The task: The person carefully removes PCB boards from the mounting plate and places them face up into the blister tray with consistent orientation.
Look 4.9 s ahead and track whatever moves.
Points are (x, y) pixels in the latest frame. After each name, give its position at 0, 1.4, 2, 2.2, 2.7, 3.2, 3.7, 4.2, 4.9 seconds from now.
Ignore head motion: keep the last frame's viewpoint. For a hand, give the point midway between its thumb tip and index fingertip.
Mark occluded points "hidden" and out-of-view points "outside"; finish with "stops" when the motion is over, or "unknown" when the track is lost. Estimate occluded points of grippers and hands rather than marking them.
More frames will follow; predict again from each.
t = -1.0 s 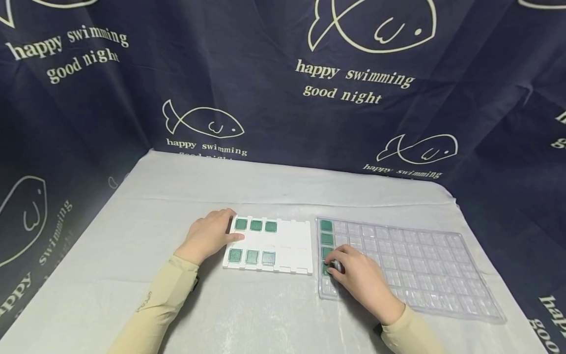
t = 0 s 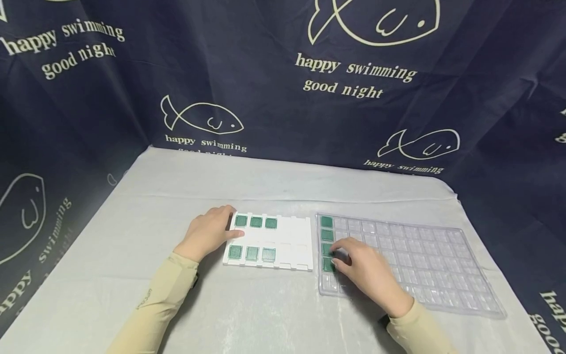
right hand: (337, 257) (285, 248) (273, 252) (272, 255) (272, 257) stops

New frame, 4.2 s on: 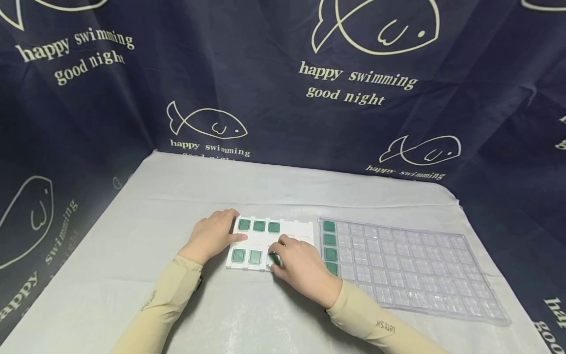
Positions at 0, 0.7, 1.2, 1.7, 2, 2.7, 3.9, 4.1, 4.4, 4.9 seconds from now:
small green square PCB: (274, 259) (273, 260) (273, 260) (278, 261) (281, 263) (291, 263) (317, 270) (323, 273) (330, 278) (334, 285)
right hand: (277, 261) (276, 263) (276, 263) (280, 263) (283, 264) (293, 266) (320, 275) (325, 277) (332, 280) (336, 288)

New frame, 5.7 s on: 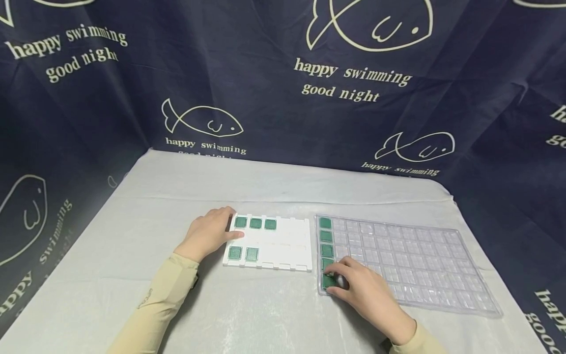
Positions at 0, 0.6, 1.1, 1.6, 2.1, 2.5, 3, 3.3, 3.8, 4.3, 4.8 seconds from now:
right hand: (331, 284) (331, 284) (332, 282) (332, 282) (332, 280) (328, 271) (321, 261) (315, 255) (305, 244) (288, 231) (277, 222)

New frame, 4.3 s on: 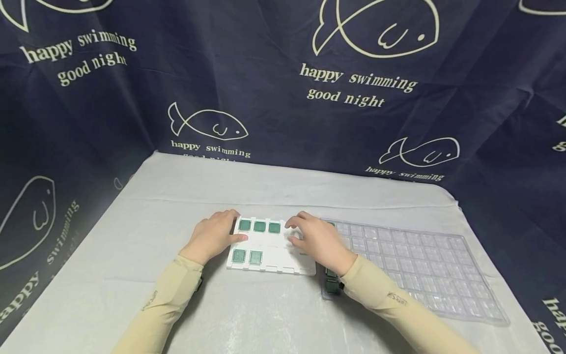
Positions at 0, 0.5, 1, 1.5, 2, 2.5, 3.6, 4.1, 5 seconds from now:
small green square PCB: (274, 227) (274, 227) (274, 227) (274, 227) (275, 227) (276, 224) (280, 226) (290, 228) (314, 229)
right hand: (293, 235) (282, 225) (277, 227) (278, 230) (278, 228) (278, 228) (282, 230) (291, 232) (317, 232)

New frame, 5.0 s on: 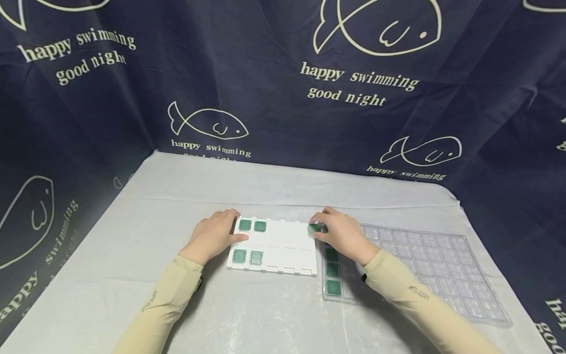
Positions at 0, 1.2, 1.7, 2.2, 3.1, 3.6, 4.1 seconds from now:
small green square PCB: (315, 229) (343, 228) stops
right hand: (317, 232) (346, 229) (348, 229) (348, 229) (348, 228) (343, 229) (336, 233)

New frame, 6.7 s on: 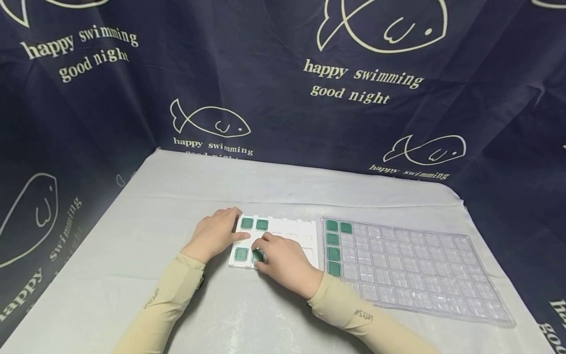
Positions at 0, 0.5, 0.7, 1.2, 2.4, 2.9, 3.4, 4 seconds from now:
small green square PCB: (258, 256) (258, 255) (258, 256) (259, 256) (261, 254) (262, 252) (266, 251) (272, 253)
right hand: (260, 259) (262, 258) (263, 259) (263, 258) (264, 257) (263, 257) (267, 255) (274, 256)

